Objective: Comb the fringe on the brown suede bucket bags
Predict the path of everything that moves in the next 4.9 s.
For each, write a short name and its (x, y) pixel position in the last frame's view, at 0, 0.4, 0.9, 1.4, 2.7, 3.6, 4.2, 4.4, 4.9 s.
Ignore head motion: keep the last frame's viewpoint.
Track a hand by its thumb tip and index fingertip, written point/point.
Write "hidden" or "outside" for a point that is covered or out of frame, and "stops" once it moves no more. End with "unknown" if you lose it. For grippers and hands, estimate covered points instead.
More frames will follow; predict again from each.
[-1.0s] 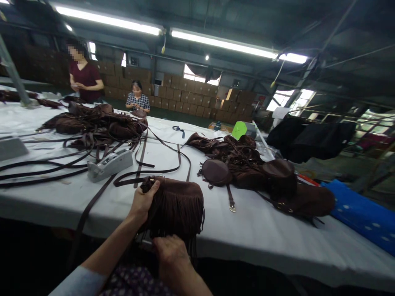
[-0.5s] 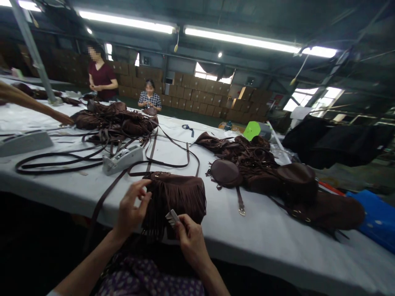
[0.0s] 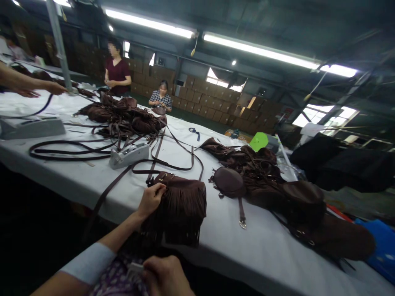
brown suede fringed bag: (177, 207) (173, 213) (179, 228) (173, 214) (170, 187) (171, 216) (169, 212) (168, 217) (167, 220)
small white comb: (139, 270) (193, 203) (192, 227) (187, 265) hidden (164, 267) (185, 235) (184, 234) (182, 245)
left hand: (166, 191)/(168, 193) (178, 188)/(181, 188) (193, 209)/(193, 206) (190, 185)/(184, 185) (187, 166)/(177, 167) (193, 188)/(185, 191) (198, 213)/(195, 220) (197, 224)/(187, 229) (193, 216)/(186, 225)
right hand: (155, 262)/(150, 266) (200, 205)/(195, 205) (194, 228)/(191, 230) (201, 258)/(194, 257) unknown

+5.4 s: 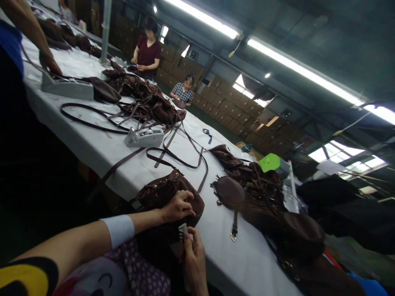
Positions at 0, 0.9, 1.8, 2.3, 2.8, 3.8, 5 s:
brown suede fringed bag: (168, 207) (170, 202) (169, 211) (168, 217) (182, 201) (174, 196) (174, 179)
small white comb: (185, 235) (153, 250) (193, 218) (191, 230) (212, 227) (204, 238) (191, 270)
left hand: (197, 211)/(191, 212) (194, 194)/(195, 196) (194, 203)/(199, 200) (195, 207)/(190, 203) (210, 184)/(206, 182) (203, 178)/(193, 179) (197, 154)/(188, 157)
right hand: (187, 231)/(184, 231) (170, 243)/(167, 231) (195, 219)/(196, 212) (196, 235)/(192, 221) (199, 221)/(193, 215) (214, 241)/(206, 235) (182, 263)/(178, 263)

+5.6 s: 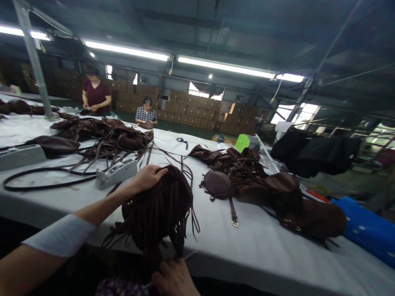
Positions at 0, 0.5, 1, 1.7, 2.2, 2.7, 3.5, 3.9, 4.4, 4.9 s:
brown suede fringed bag: (157, 206) (160, 213) (171, 206) (159, 241) (155, 229) (155, 232) (154, 188) (140, 177) (66, 184) (81, 183)
small white comb: (174, 266) (203, 257) (265, 279) (196, 251) (182, 231) (177, 232) (183, 243) (170, 199) outside (87, 242)
left hand: (167, 167)/(162, 176) (171, 182)/(165, 187) (168, 165)/(165, 173) (187, 204)/(182, 205) (179, 202)/(175, 198) (176, 220)/(175, 195) (175, 177)/(170, 168) (169, 160)/(165, 149) (108, 151)/(100, 148) (110, 148)/(105, 143)
right hand: (154, 284)/(156, 282) (209, 249)/(193, 252) (273, 269)/(267, 253) (199, 251)/(196, 251) (183, 229)/(183, 230) (179, 230)/(179, 232) (193, 245)/(183, 241) (165, 202)/(152, 201) outside/(47, 290) (90, 250)/(83, 247)

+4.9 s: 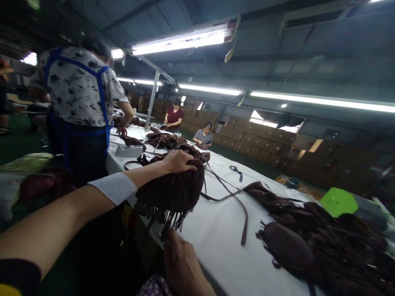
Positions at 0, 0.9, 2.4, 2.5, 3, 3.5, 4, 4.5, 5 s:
brown suede fringed bag: (172, 187) (170, 170) (192, 247) (191, 251) (195, 259) (196, 254) (195, 254) (198, 253) (198, 252)
small white comb: (167, 237) (177, 249) outside outside outside outside outside outside (236, 283)
left hand: (197, 169)/(191, 163) (193, 150)/(187, 145) (213, 212)/(202, 210) (213, 218)/(202, 216) (215, 220)/(209, 215) (219, 253)/(218, 255) (215, 271)/(217, 262) (219, 250)/(216, 256) (219, 245)/(219, 251)
right hand: (168, 245)/(163, 238) (169, 251)/(166, 261) (247, 270)/(235, 271) (237, 270)/(232, 270) (229, 272)/(223, 276) (227, 271)/(222, 273) (229, 273)/(226, 278) (243, 274)/(239, 280) (229, 264)/(231, 263)

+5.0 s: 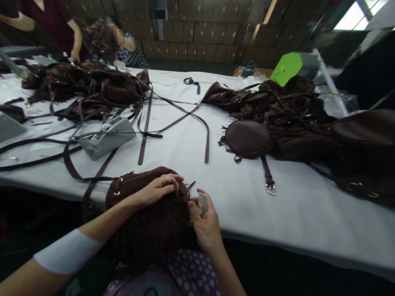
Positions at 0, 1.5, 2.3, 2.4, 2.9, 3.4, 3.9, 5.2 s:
brown suede fringed bag: (149, 214) (165, 196) (169, 190) (165, 191) (164, 191) (154, 197) (160, 192) (160, 208)
small white comb: (202, 209) (184, 196) (193, 239) (196, 234) (191, 257) (210, 250) (204, 224) (166, 253)
left hand: (175, 187)/(178, 192) (172, 181)/(176, 171) (174, 174)/(177, 167) (169, 171)/(171, 165) (188, 217)/(186, 209) (173, 207)/(181, 204) (173, 220)/(186, 214) (167, 205)/(177, 208)
right hand: (190, 200)/(197, 189) (173, 199)/(169, 199) (173, 242)/(180, 239) (176, 236)/(182, 234) (171, 249)/(181, 254) (210, 244)/(205, 248) (204, 221)/(201, 211) (175, 264)/(161, 245)

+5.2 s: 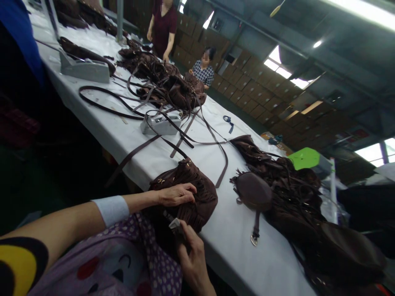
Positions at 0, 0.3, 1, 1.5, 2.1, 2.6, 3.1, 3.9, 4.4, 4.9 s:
brown suede fringed bag: (184, 197) (183, 196) (184, 196) (183, 194) (182, 193) (182, 192) (179, 192) (190, 212) (194, 191) (198, 184)
small white comb: (178, 229) (194, 228) (176, 239) (177, 215) (178, 196) (173, 188) (176, 193) (190, 212) (219, 242) (190, 220)
left hand: (193, 199)/(194, 205) (180, 218)/(194, 218) (187, 216)/(188, 216) (190, 206)/(195, 206) (161, 199)/(155, 188) (158, 195)/(159, 193) (159, 180)/(158, 175) (188, 200)/(185, 192) (191, 195)/(186, 185) (201, 206)/(198, 188)
right hand: (181, 240)/(176, 222) (200, 229)/(193, 217) (181, 242)/(174, 239) unknown

